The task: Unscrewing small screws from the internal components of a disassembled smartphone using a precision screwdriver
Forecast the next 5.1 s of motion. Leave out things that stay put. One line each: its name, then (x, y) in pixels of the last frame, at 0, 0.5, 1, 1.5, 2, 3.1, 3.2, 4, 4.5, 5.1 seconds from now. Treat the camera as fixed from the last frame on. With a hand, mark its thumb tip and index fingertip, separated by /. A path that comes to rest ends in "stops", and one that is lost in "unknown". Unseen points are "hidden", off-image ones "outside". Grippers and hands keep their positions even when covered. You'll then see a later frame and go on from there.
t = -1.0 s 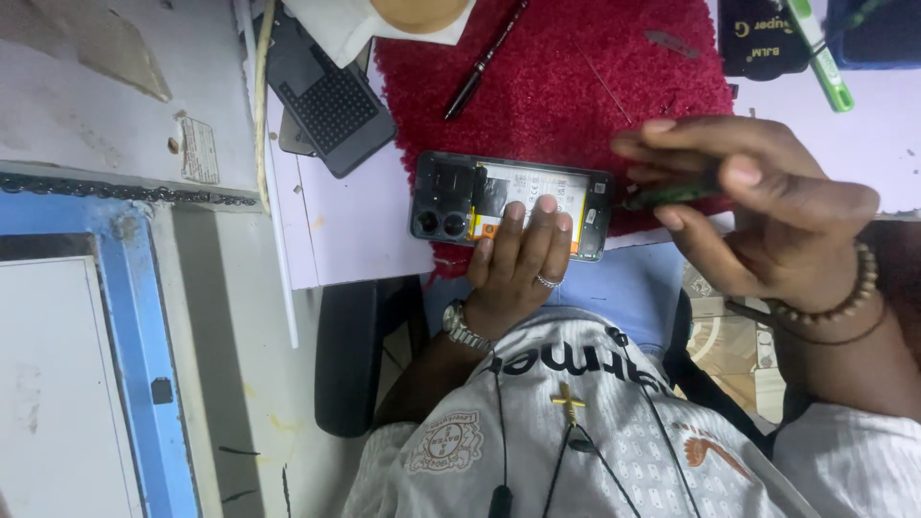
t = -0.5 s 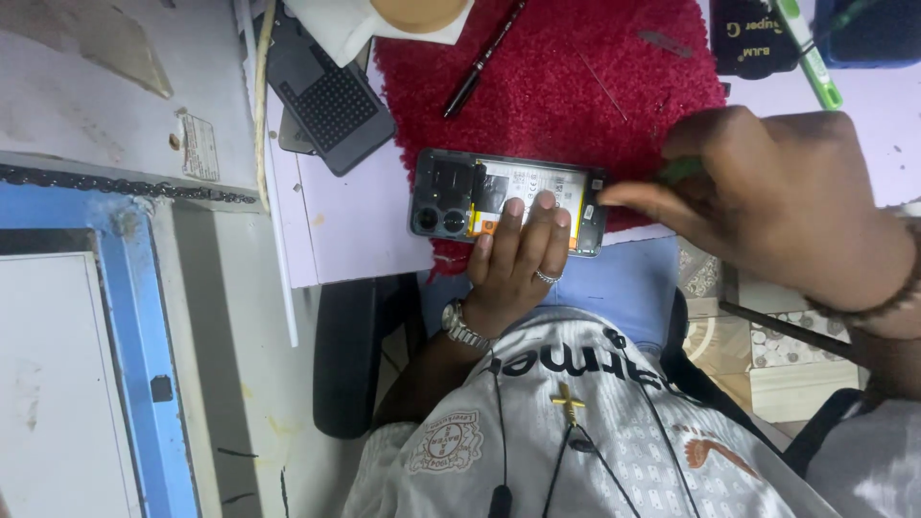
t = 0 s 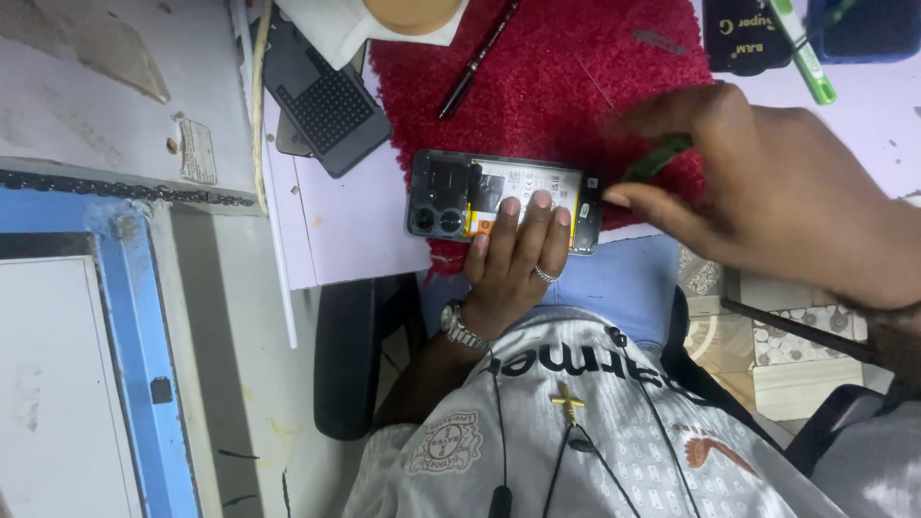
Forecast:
green precision screwdriver: (658, 158) (648, 180) (670, 157) (785, 134) (608, 146) (839, 74) (848, 71) (796, 64) (777, 127) (711, 146)
left hand: (560, 211)/(563, 215) (578, 220)/(571, 218) (577, 224)/(574, 220) (578, 219)/(572, 217) (577, 222)/(571, 220) (571, 219)/(570, 220) (570, 216)/(572, 219) (572, 220)/(573, 220) stops
right hand: (632, 203)/(656, 121) (628, 213)/(645, 175) (631, 205)/(674, 117) (713, 147)/(745, 92) (590, 188)/(615, 192) (827, 66)/(880, 77) (805, 64)/(887, 65) (754, 57)/(916, 19) (726, 123)/(888, 93) (665, 149)/(796, 104)

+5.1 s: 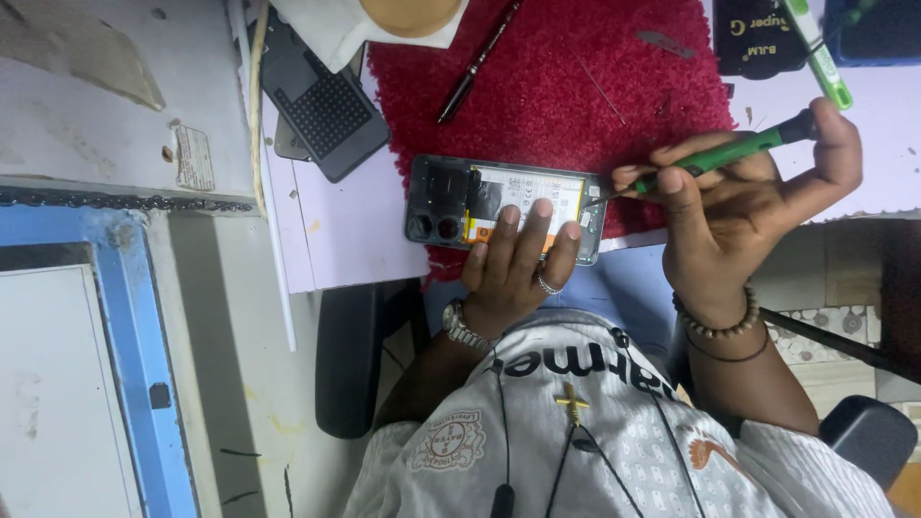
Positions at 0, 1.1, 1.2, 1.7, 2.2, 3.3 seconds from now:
green precision screwdriver: (715, 155) (619, 204) (613, 206) (613, 191) (615, 195) (695, 150)
left hand: (578, 227)/(568, 230) (572, 232)/(564, 229) (576, 231)/(566, 229) (575, 227)/(567, 231) (573, 227)/(567, 231) (540, 239)/(544, 246)
right hand: (668, 157)/(805, 115) (589, 218)/(642, 212) (613, 228)/(608, 190) (600, 229)/(612, 170) (619, 229)/(598, 160) (640, 159)/(726, 77)

